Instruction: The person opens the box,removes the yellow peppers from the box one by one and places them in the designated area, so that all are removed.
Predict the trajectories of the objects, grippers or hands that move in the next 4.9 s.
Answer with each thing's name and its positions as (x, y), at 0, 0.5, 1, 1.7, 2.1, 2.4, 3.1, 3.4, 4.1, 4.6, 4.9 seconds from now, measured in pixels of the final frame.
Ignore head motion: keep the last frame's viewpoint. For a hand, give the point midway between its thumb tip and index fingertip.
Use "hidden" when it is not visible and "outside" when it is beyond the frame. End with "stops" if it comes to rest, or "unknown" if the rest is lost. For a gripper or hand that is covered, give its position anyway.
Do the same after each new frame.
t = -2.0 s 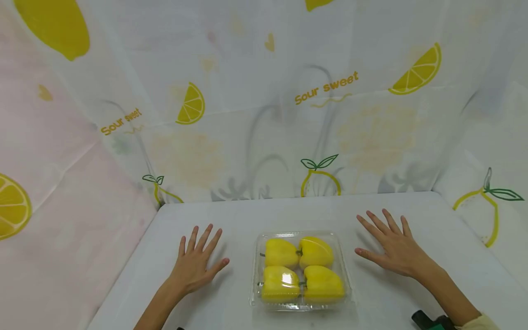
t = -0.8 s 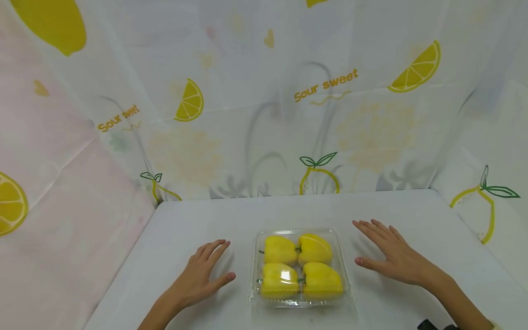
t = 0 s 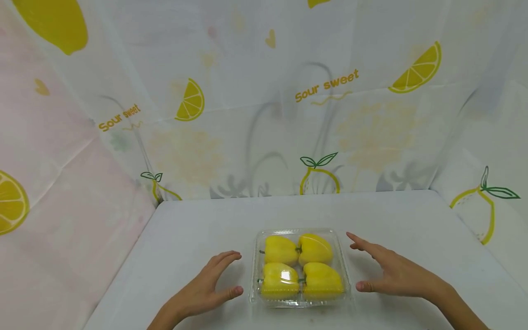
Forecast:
left hand: (237, 273) (242, 282) (247, 287) (250, 287) (249, 286) (249, 287) (249, 288) stops
right hand: (349, 259) (345, 268) (343, 272) (342, 273) (343, 274) (343, 274) (343, 273) (342, 273) (344, 285) (348, 301) (347, 306)

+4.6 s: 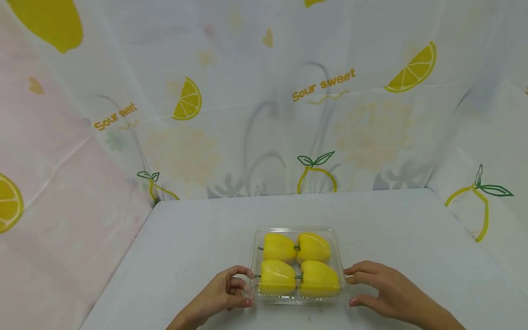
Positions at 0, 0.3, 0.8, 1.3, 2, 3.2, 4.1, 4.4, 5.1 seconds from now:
clear plastic clamshell box: (298, 265) (298, 266) (298, 264) (298, 263) (298, 259) (296, 248) (297, 250) stops
right hand: (345, 298) (344, 304) (346, 301) (349, 288) (348, 232) (326, 209) (320, 217) (321, 219) (323, 222)

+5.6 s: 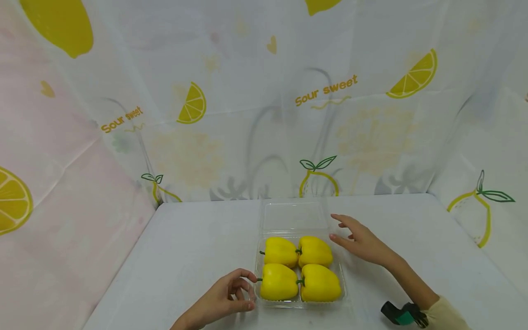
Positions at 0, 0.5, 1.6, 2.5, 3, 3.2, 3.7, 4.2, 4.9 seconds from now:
right hand: (327, 227) (324, 238) (320, 261) (317, 278) (312, 282) stops

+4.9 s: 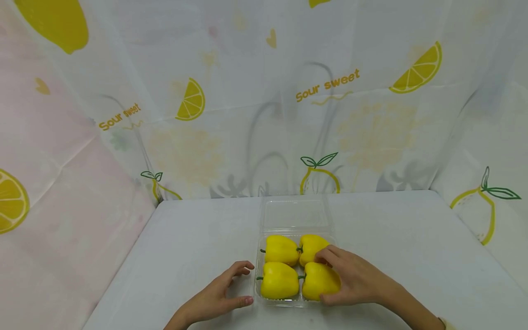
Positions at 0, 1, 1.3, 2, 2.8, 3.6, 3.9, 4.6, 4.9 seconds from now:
yellow bell pepper: (323, 281) (322, 278) (329, 268) (353, 242) (362, 240) (361, 244) stops
right hand: (312, 281) (316, 276) (324, 267) (348, 241) (359, 235) (359, 239) (359, 238) (356, 235) (347, 236)

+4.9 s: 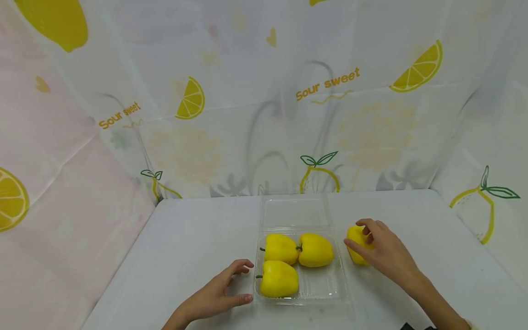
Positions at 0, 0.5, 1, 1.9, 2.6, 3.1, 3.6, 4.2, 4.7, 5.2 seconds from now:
right hand: (347, 235) (330, 242) (316, 252) (298, 269) (285, 279) (279, 280) stops

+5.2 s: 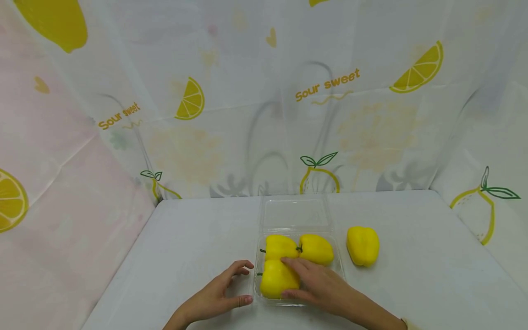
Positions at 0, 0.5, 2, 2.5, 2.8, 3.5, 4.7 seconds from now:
yellow bell pepper: (280, 279) (284, 274) (322, 248) (340, 238) (348, 236) (367, 230) (395, 226)
right hand: (277, 279) (283, 275) (321, 247) (339, 237) (347, 233) (365, 226) (396, 222)

